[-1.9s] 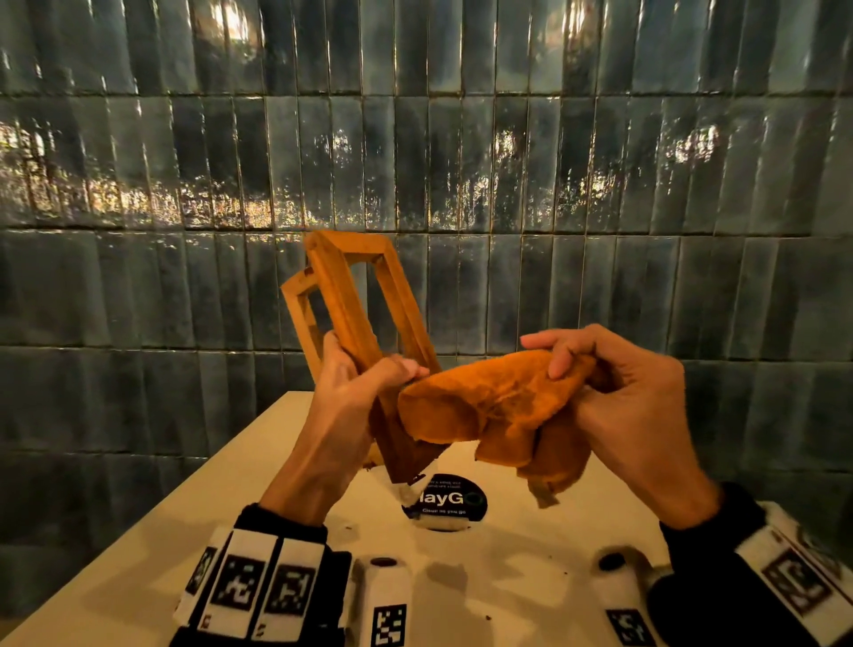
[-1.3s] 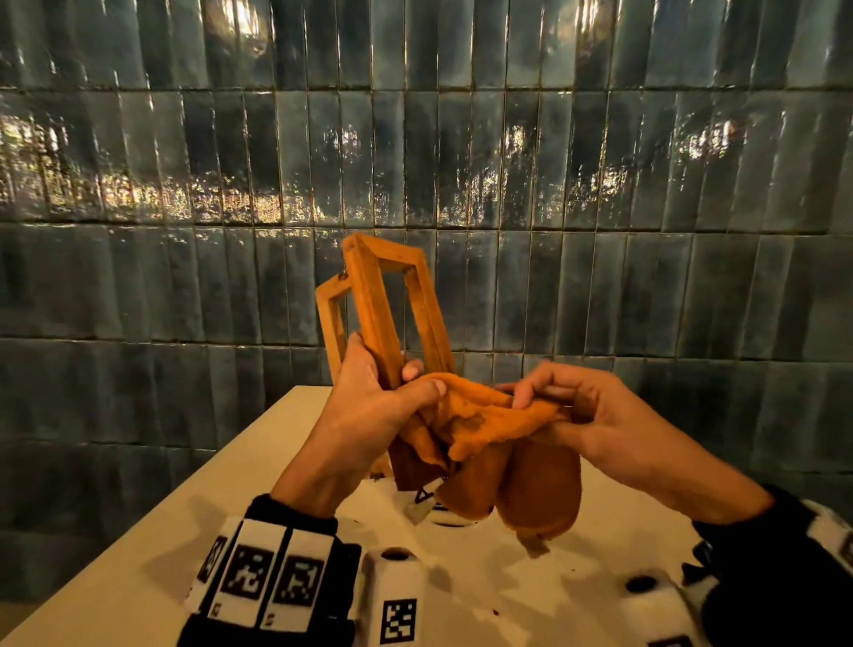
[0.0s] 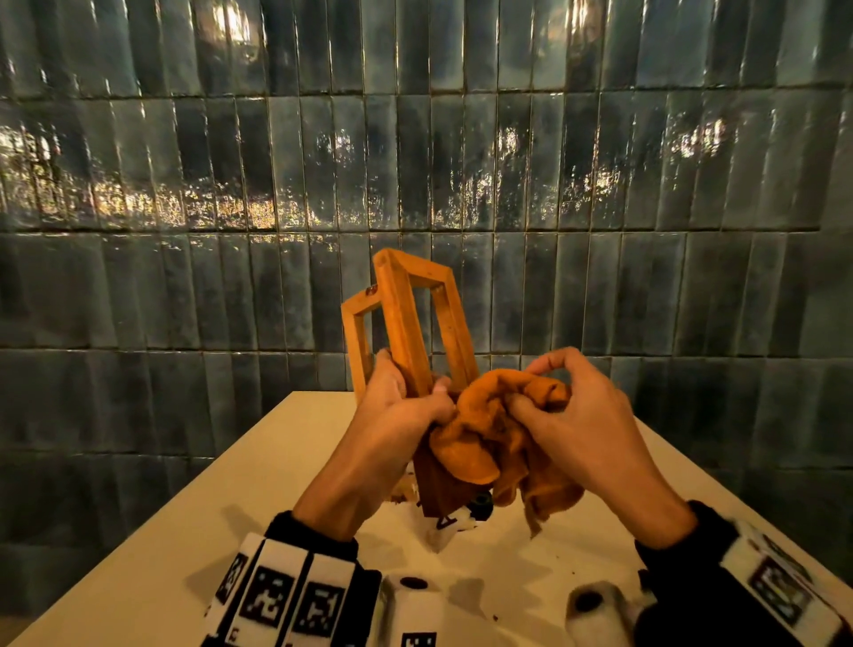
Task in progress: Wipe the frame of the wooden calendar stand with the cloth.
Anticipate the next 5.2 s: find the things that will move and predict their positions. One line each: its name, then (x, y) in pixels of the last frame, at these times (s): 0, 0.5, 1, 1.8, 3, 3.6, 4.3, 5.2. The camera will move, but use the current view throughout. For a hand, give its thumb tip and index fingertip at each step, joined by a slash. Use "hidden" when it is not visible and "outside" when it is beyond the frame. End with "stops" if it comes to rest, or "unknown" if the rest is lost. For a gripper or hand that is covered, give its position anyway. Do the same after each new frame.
wooden calendar stand with hanging cards: (416, 363) (412, 371) (389, 369) (412, 338) (367, 336) (361, 347) (360, 350) (378, 340)
orange cloth: (507, 434) (532, 431) (486, 433) (462, 456) (508, 459) (467, 452) (453, 456) (500, 446)
left hand: (458, 391)/(436, 358) (440, 340)/(420, 329) (335, 328)/(385, 348) (389, 338)/(423, 385) (305, 340)/(370, 370) (297, 342)/(359, 368) (284, 343)/(346, 363) (318, 317)/(380, 361)
right hand: (501, 385)/(523, 371) (530, 419)/(526, 367) (468, 459)/(466, 396) (435, 460)/(431, 427) (482, 422)/(481, 403) (444, 470)/(438, 420) (423, 501)/(424, 450) (466, 456)/(465, 416)

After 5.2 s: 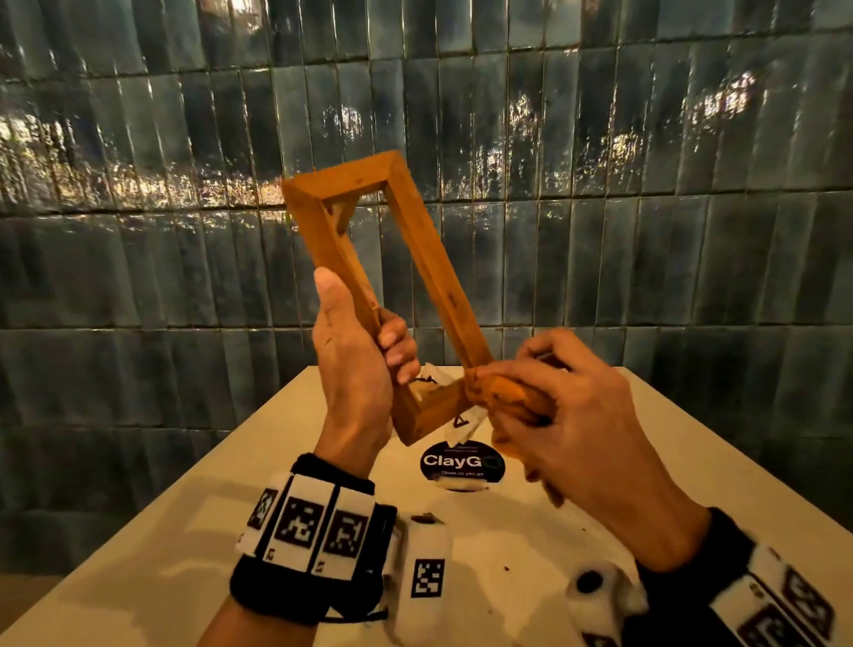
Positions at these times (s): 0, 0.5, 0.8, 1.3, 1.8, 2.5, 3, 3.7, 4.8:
wooden calendar stand with hanging cards: (386, 293) (455, 304) (451, 328) (455, 347) (457, 354) (420, 321) (455, 334) (507, 312) (546, 266)
orange cloth: (509, 398) (605, 337) (514, 412) (526, 344) (559, 266) (550, 307) (552, 439) (563, 406) (590, 356)
left hand: (326, 272)/(389, 314) (391, 248)/(437, 307) (404, 263)/(436, 324) (428, 281)/(438, 352) (446, 297)/(461, 330) (488, 347)/(471, 347) (516, 372)/(491, 365) (420, 279)/(454, 316) (493, 346)/(520, 351)
right hand: (475, 408)/(474, 370) (582, 316)/(589, 280) (496, 443)/(474, 392) (518, 370)/(501, 327) (538, 279)/(541, 237) (523, 295)/(525, 253) (517, 377)/(502, 314) (564, 353)/(576, 313) (602, 334)/(637, 294)

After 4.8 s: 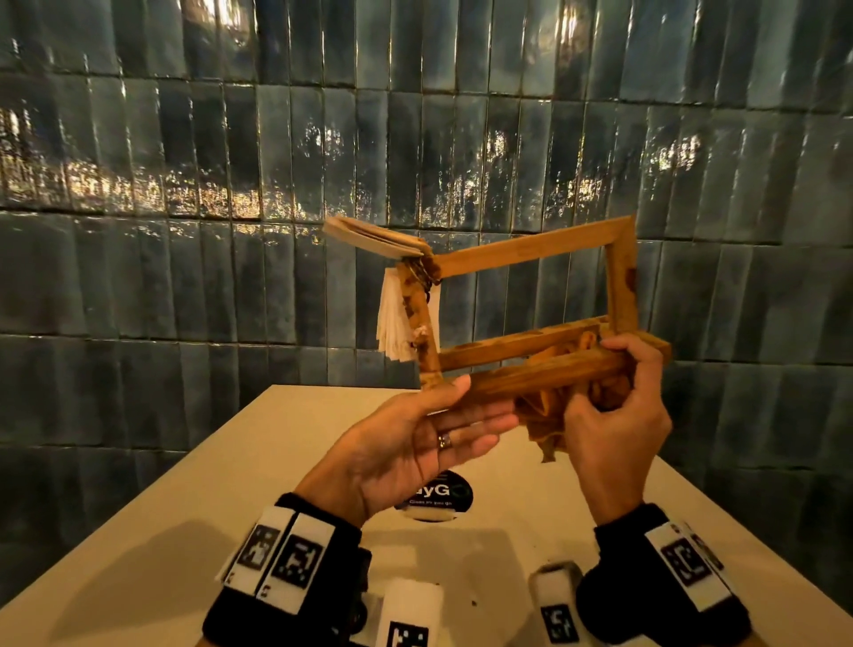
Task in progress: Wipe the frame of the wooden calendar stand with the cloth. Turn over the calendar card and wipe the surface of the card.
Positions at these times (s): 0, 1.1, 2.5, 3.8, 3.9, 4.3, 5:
wooden calendar stand with hanging cards: (522, 307) (463, 326) (418, 343) (420, 372) (418, 374) (405, 410) (399, 417)
orange cloth: (560, 394) (484, 369) (457, 436) (618, 428) (617, 432) (598, 514) (560, 607)
left hand: (472, 383)/(496, 387) (429, 380)/(435, 364) (410, 380)/(386, 379) (378, 357)/(365, 352) (377, 352)/(364, 347) (385, 340)/(371, 326) (389, 341)/(373, 306)
right hand: (571, 372)/(604, 338) (472, 376)/(471, 352) (405, 356)/(421, 359) (529, 414)/(524, 413) (526, 416)/(522, 415) (516, 478)/(519, 475) (461, 522)/(447, 517)

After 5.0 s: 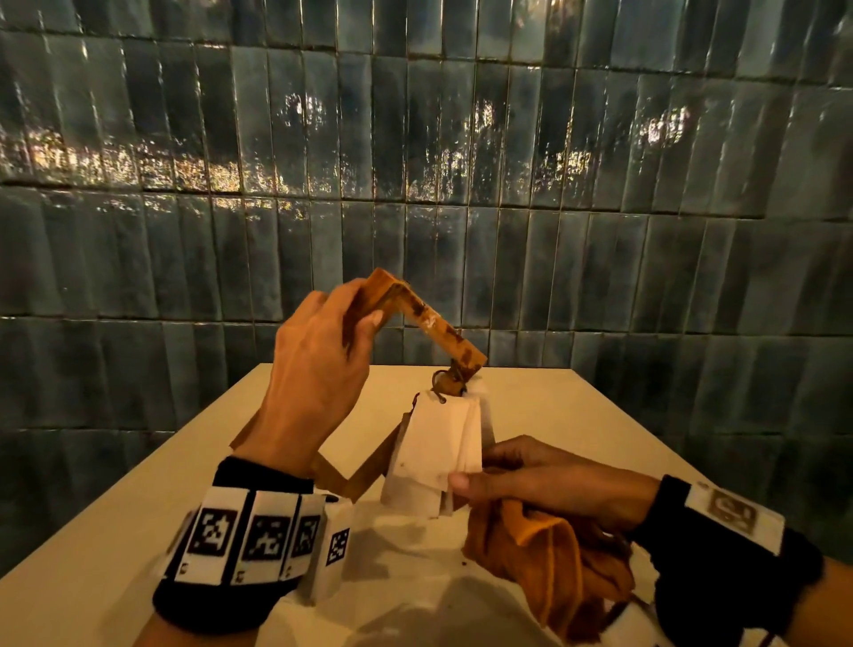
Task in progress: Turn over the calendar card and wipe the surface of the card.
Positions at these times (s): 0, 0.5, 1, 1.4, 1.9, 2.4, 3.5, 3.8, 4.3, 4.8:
wooden calendar stand with hanging cards: (389, 387) (392, 369) (367, 348) (378, 351) (371, 355) (369, 351) (375, 370) (387, 364) (361, 357) (383, 351)
orange cloth: (546, 560) (525, 584) (598, 542) (530, 498) (582, 467) (572, 470) (555, 519) (552, 546) (534, 530) (474, 502)
left hand: (378, 312)/(361, 277) (364, 293)/(349, 268) (336, 277)/(314, 245) (347, 277)/(327, 247) (368, 293)/(356, 254) (351, 283)/(333, 242) (356, 293)/(361, 260) (356, 284)/(362, 253) (339, 281)/(336, 244) (344, 275)/(332, 237)
right hand: (451, 485)/(438, 482) (424, 499)/(410, 507) (487, 469)/(496, 462) (436, 396)/(457, 399) (480, 432)/(479, 442) (460, 433)/(475, 452) (446, 488)/(446, 452) (424, 498)/(430, 449) (421, 454)/(408, 402) (408, 405)/(403, 399)

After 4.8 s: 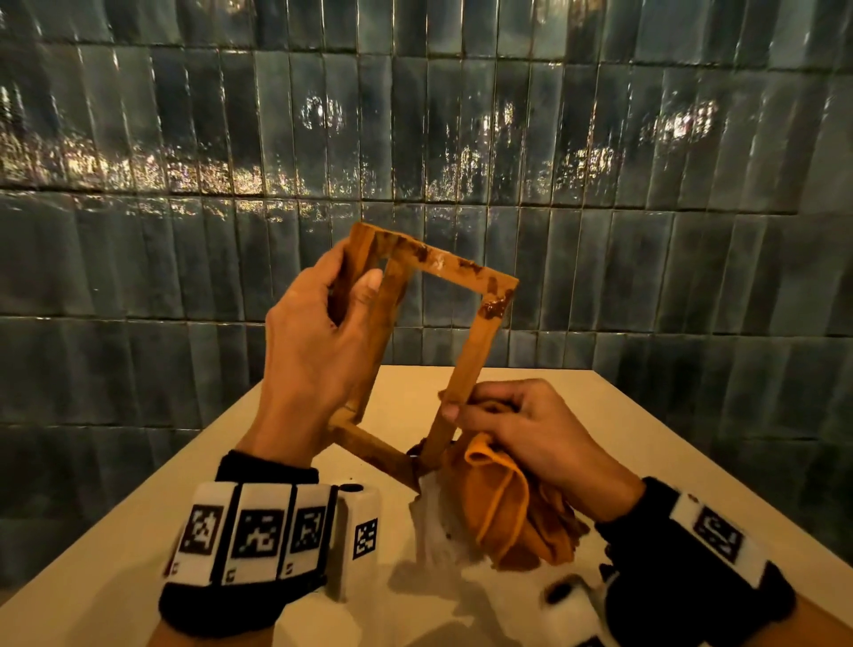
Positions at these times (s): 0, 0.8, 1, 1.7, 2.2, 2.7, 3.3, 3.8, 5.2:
wooden calendar stand with hanging cards: (416, 350) (393, 345) (360, 343) (401, 324) (423, 324) (416, 321) (395, 317) (407, 325) (398, 335)
orange cloth: (509, 504) (499, 476) (562, 427) (540, 327) (548, 286) (537, 282) (570, 319) (577, 359) (514, 340)
left hand: (380, 273)/(364, 235) (473, 339)/(479, 342) (437, 331)/(453, 349) (460, 320)/(483, 352) (481, 327)/(486, 362) (476, 320)/(478, 356) (460, 321)/(468, 355) (483, 336)/(487, 373) (496, 345)/(489, 371)
right hand: (440, 405)/(434, 398) (451, 409)/(459, 361) (549, 346)/(539, 354) (510, 332)/(518, 288) (524, 287)/(524, 244) (510, 290)/(512, 251) (569, 267)/(573, 248) (557, 295)/(549, 313) (496, 336)/(480, 309)

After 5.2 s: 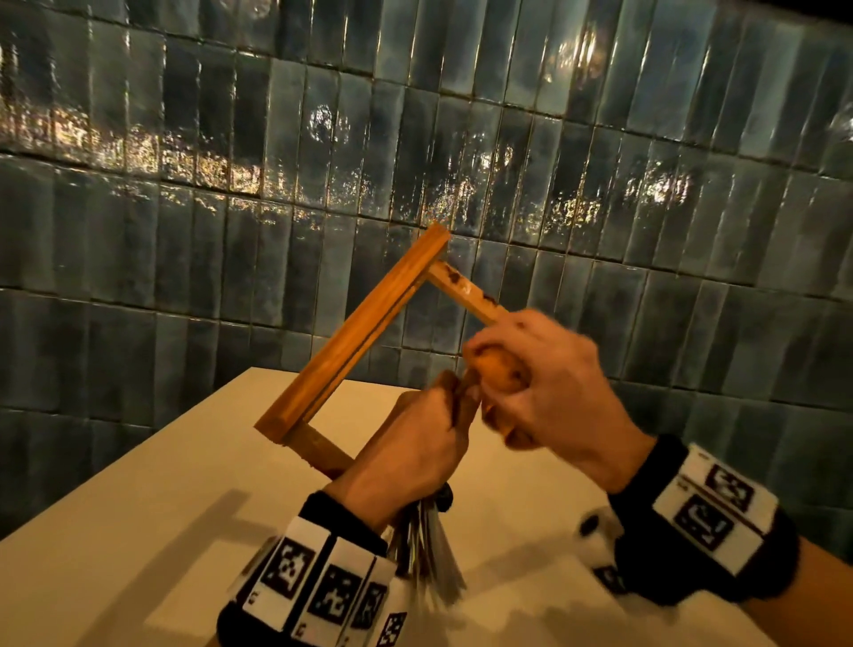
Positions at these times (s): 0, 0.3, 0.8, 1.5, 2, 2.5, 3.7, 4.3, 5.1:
wooden calendar stand with hanging cards: (389, 358) (392, 368) (397, 347) (450, 361) (429, 356) (476, 329) (469, 312) (424, 347) (448, 298)
orange cloth: (501, 376) (527, 344) (589, 383) (535, 411) (492, 406) (476, 401) (497, 403) (528, 374) (433, 396)
left hand: (484, 379)/(474, 404) (487, 389)/(470, 421) (481, 380)/(473, 412) (493, 372)/(499, 412) (469, 361)/(497, 373) (456, 307)/(478, 314) (469, 328)/(486, 324) (367, 290)/(423, 307) (432, 291)/(418, 289)
right hand: (484, 370)/(472, 342) (516, 337)/(506, 312) (574, 329)/(554, 340) (557, 343)/(508, 351) (489, 335)/(476, 336) (488, 332)/(480, 333) (466, 414)/(493, 346) (495, 365)/(551, 304) (389, 394)/(444, 345)

